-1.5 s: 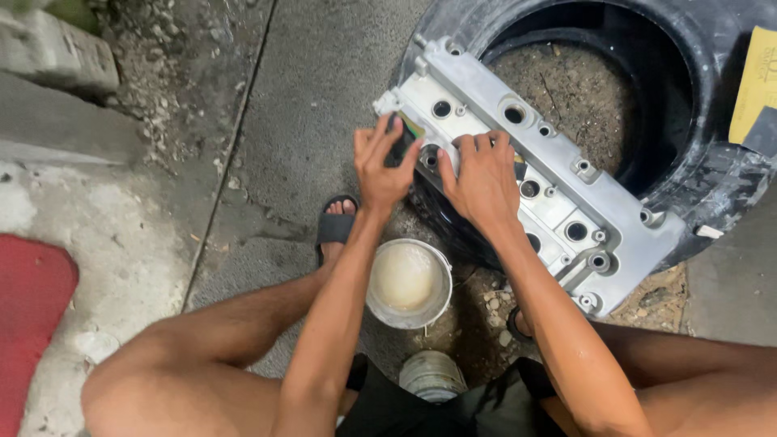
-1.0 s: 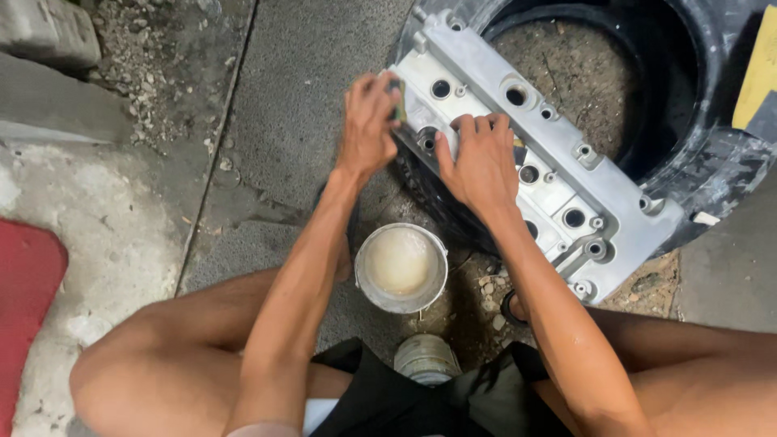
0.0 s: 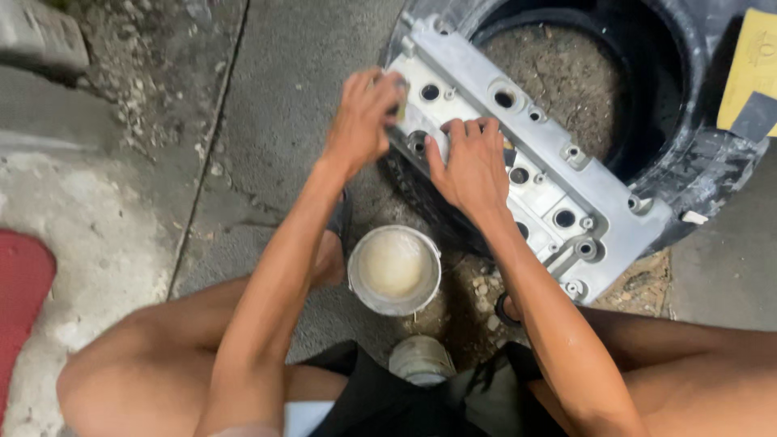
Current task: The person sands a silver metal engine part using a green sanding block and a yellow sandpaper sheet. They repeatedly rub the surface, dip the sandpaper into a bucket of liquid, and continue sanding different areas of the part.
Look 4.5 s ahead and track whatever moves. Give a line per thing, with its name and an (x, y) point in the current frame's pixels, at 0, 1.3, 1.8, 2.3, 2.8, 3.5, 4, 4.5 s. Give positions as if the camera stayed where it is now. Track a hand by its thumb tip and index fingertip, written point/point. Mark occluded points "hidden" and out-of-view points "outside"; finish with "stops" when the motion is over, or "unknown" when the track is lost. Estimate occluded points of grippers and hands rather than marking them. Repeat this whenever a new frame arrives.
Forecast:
green sanding block wrapped in dark sandpaper: (396, 100) (415, 125) (404, 112) (419, 137) (414, 130) (373, 103) (395, 111) (371, 107)
left hand: (382, 124)/(408, 94) (408, 139)/(423, 110) (415, 124)/(408, 97) (443, 143)/(432, 121) (442, 131)/(430, 112) (394, 89)/(377, 75) (414, 109)/(390, 88) (393, 97)/(373, 86)
right hand: (428, 141)/(446, 132) (456, 145)/(462, 143) (456, 150)/(464, 147) (455, 150)/(463, 147) (456, 151)/(464, 148) (475, 144)/(476, 141) (465, 139)/(470, 138) (430, 158)/(438, 156)

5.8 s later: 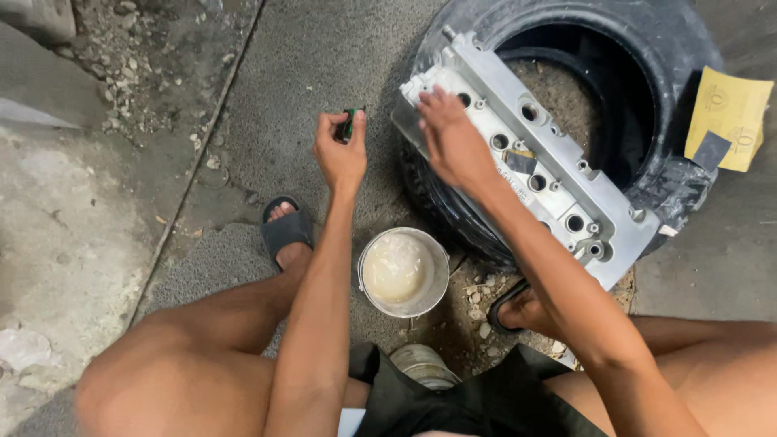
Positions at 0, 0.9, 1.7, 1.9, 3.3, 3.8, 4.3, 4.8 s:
green sanding block wrapped in dark sandpaper: (348, 125) (407, 121) (520, 142) (514, 143) (513, 132) (487, 157) (534, 181) (519, 184)
silver engine valve cover: (531, 164) (535, 169) (541, 175) stops
left hand: (363, 104)/(348, 115) (431, 115)/(412, 103) (524, 143)/(522, 127) (524, 150)/(520, 132) (526, 148)/(527, 126) (489, 168)/(481, 148) (526, 202)/(522, 179) (517, 181)/(508, 176)
right hand: (422, 120)/(419, 95) (489, 157)/(487, 137) (568, 143)/(562, 134) (579, 139)/(573, 135) (559, 147)/(562, 137) (527, 176)/(518, 169) (530, 176)/(523, 171) (517, 202)/(536, 190)

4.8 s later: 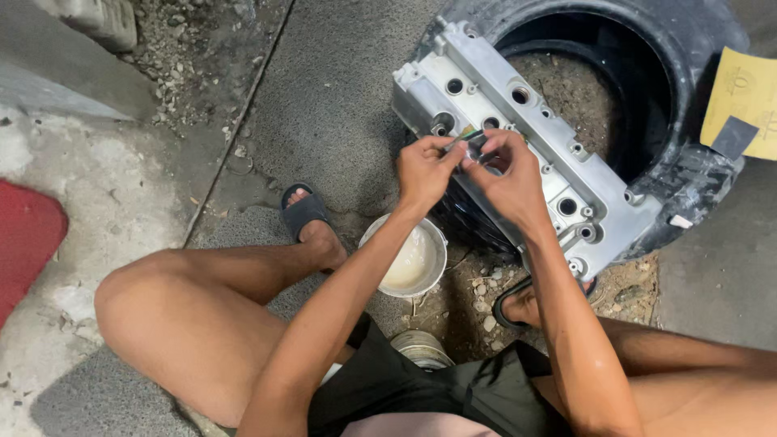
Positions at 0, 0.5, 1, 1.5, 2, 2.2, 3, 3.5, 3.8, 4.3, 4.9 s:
green sanding block wrapped in dark sandpaper: (470, 143) (468, 131) (416, 90) (405, 66) (399, 58) (395, 61) (411, 65) (399, 49) (416, 62) (401, 58) (446, 103)
silver engine valve cover: (524, 155) (524, 155) (513, 137) stops
left hand: (469, 141)/(463, 139) (464, 126)/(462, 128) (379, 43)/(377, 31) (383, 22)/(389, 14) (389, 27)/(400, 30) (388, 25)/(400, 32) (386, 27)/(398, 30) (392, 27)/(403, 33) stops
right hand: (464, 160)/(484, 148) (449, 148)/(471, 139) (404, 98)/(420, 69) (392, 79)/(403, 66) (388, 70)/(402, 61) (384, 71)/(392, 58) (395, 73)/(410, 67) (394, 69)/(409, 62) (402, 76)/(419, 69) (392, 70)/(408, 62) (430, 117)/(440, 102)

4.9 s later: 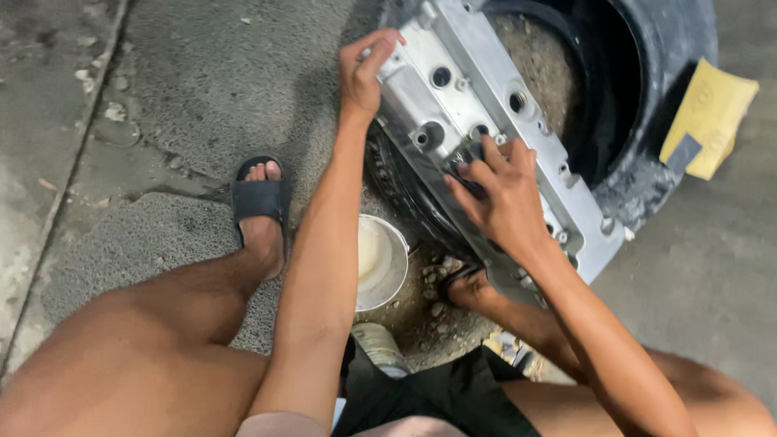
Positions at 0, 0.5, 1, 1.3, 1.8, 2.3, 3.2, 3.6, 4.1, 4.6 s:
green sanding block wrapped in dark sandpaper: (470, 160) (450, 138) (462, 176) (448, 159) (447, 148) (469, 142) (456, 128) (550, 242) (549, 276) (543, 273)
silver engine valve cover: (501, 151) (500, 152) (498, 153) (499, 154) (498, 152) (505, 154) (514, 163) (532, 205) (531, 201) (522, 196)
left hand: (393, 25)/(412, 28) (393, 23)/(408, 31) (392, 23)/(407, 28) (394, 27)/(410, 30) (388, 26)/(405, 29) (400, 28)/(417, 28) (412, 27)/(429, 29) (483, 118)/(483, 112) (527, 189)/(512, 196) (515, 170)/(494, 178)
right hand: (445, 173)/(462, 159) (441, 162)/(457, 155) (432, 183)/(441, 169) (429, 181)/(433, 164) (429, 175)/(441, 166) (441, 151)/(465, 137) (426, 131)/(456, 128) (528, 247)/(557, 238) (522, 285)/(542, 285) (515, 286)/(543, 285)

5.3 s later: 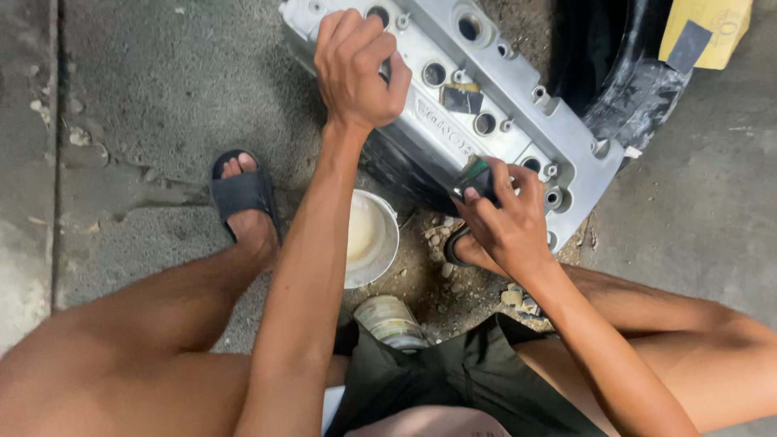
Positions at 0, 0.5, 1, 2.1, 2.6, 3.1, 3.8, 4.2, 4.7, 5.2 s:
green sanding block wrapped in dark sandpaper: (475, 180) (479, 179) (483, 175) (499, 188) (487, 183) (494, 178) (534, 223) (531, 214) (533, 189) (528, 213)
silver engine valve cover: (456, 102) (459, 103) (462, 104) (466, 106) (466, 106) (466, 109) (467, 114) stops
left hand: (398, 54)/(385, 58) (399, 56)/(389, 52) (406, 58)/(391, 61) (404, 63)/(398, 62) (405, 59)/(401, 56) (410, 62)/(401, 64) (425, 78)/(415, 85) (507, 139)/(495, 138) (506, 140)/(491, 146) (506, 134)/(490, 142)
right hand: (452, 192)/(467, 186) (459, 202)/(474, 187) (468, 198)/(487, 191) (483, 203)/(499, 196) (477, 204)/(491, 193) (474, 193)/(495, 191) (512, 238)/(536, 238) (510, 224)/(531, 220) (512, 219)/(538, 215) (504, 227)/(526, 223)

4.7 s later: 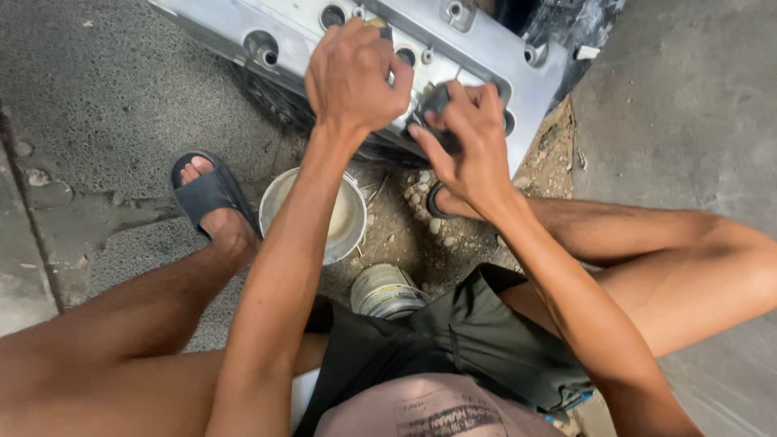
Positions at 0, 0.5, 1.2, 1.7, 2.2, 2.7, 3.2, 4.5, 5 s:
green sanding block wrapped in dark sandpaper: (435, 107) (438, 135) (460, 160) (504, 165) (522, 152) (532, 157) (536, 157) (544, 149) (561, 188)
silver engine valve cover: (362, 49) (363, 46) (364, 57) (376, 56) stops
left hand: (396, 60)/(386, 72) (394, 53)/(383, 68) (402, 55)/(383, 74) (510, 183)/(510, 133) (499, 173)/(543, 102) (501, 179)/(507, 145) (498, 156)/(524, 123) (517, 137)/(520, 119) (526, 158)/(531, 150)
right hand: (424, 146)/(448, 134) (419, 157)/(436, 146) (441, 178)/(466, 169) (546, 127)/(503, 129) (550, 161)/(571, 141) (605, 144)/(617, 124) (599, 153)/(608, 129) (541, 172)/(565, 127) (574, 224)/(597, 187)

